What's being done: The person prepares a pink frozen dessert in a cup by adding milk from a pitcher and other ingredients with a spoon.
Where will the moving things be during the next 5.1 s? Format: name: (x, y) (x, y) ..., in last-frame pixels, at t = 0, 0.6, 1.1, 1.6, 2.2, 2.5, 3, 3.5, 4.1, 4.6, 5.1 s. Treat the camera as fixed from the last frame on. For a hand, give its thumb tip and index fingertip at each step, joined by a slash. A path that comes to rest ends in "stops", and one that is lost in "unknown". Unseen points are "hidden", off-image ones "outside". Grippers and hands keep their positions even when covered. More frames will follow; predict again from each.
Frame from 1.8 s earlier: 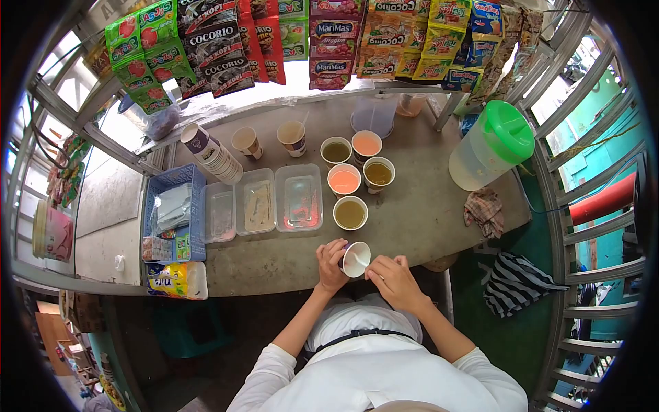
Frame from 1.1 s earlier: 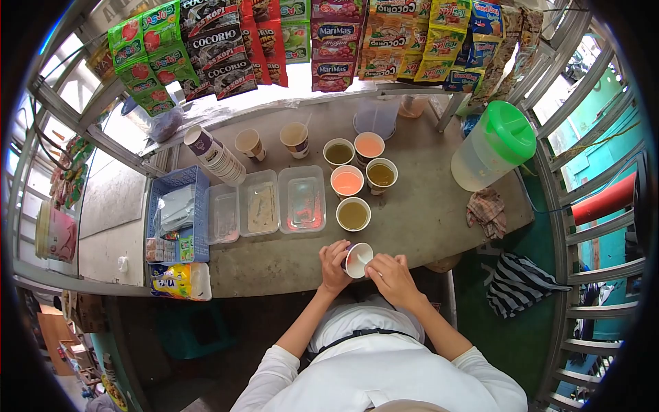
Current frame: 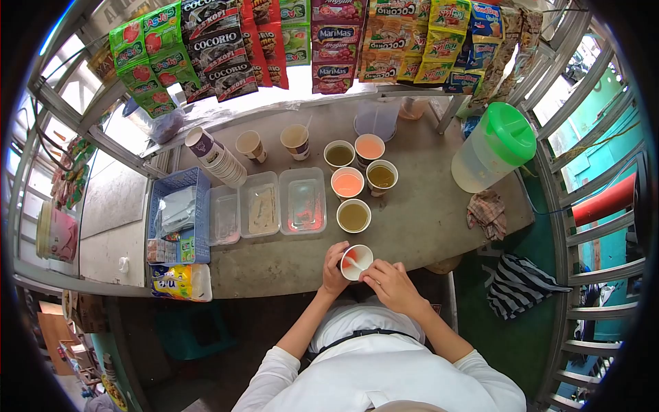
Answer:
paper cup with pink mixture: (356, 263) (357, 264) (358, 261) (359, 264) (364, 266) (399, 255) (445, 233) (434, 217) (452, 214) (442, 215) (435, 218)
white plastic spoon: (358, 267) (364, 264) (360, 264) (363, 267) (373, 269) (410, 261) (462, 241) (479, 210) (453, 231) (417, 224) (424, 216)
left hand: (363, 264)/(342, 254) (363, 265)/(344, 254) (365, 267)/(343, 252) (365, 266)/(345, 254) (374, 269)/(353, 255) (408, 267)/(390, 241) (451, 242)/(433, 219) (449, 224)/(422, 208) (454, 229)/(466, 227) (446, 224)/(424, 218) (450, 226)/(424, 211)
right hand: (366, 281)/(365, 280) (369, 277)/(367, 274) (364, 284)/(361, 278) (372, 278)/(369, 278) (387, 287)/(382, 286) (423, 276)/(416, 277) (473, 249)/(466, 250) (498, 221)/(486, 220) (486, 245)/(473, 229) (537, 133)/(523, 124) (525, 123)/(517, 126)

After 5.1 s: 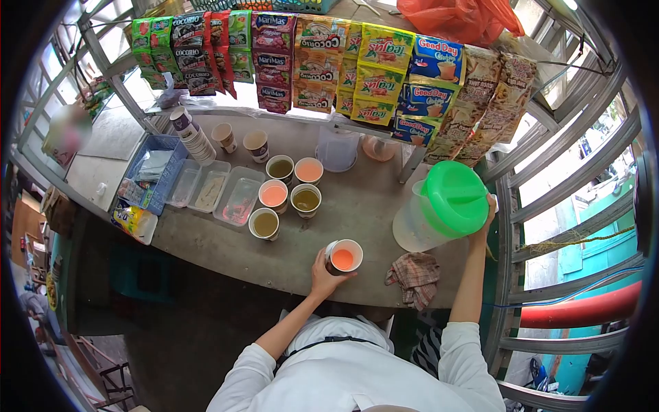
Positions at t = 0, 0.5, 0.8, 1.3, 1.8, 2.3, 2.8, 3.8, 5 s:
paper cup with pink mixture: (344, 257) (333, 252) (332, 250) (333, 251) (330, 253) stops
white plastic spoon: (331, 250) (317, 245) (318, 242) (319, 243) stops
clear pitcher with green lid: (443, 206) (437, 206) (432, 206) (424, 207) (419, 210) (413, 212) (409, 214) (403, 218) (395, 222)
left hand: (355, 271)/(334, 246) (342, 264)/(324, 247) (341, 262)/(325, 244) (341, 265)/(325, 243) (338, 266)/(321, 243) (337, 266)/(319, 244) (335, 268)/(317, 245) stops
right hand: (488, 196)/(477, 196) (481, 191)/(465, 174) (474, 191)/(457, 172) (465, 189)/(445, 171) (460, 189)/(439, 172) (455, 189)/(434, 172) (449, 189)/(428, 173) (443, 194)/(422, 177) (435, 198)/(414, 179)

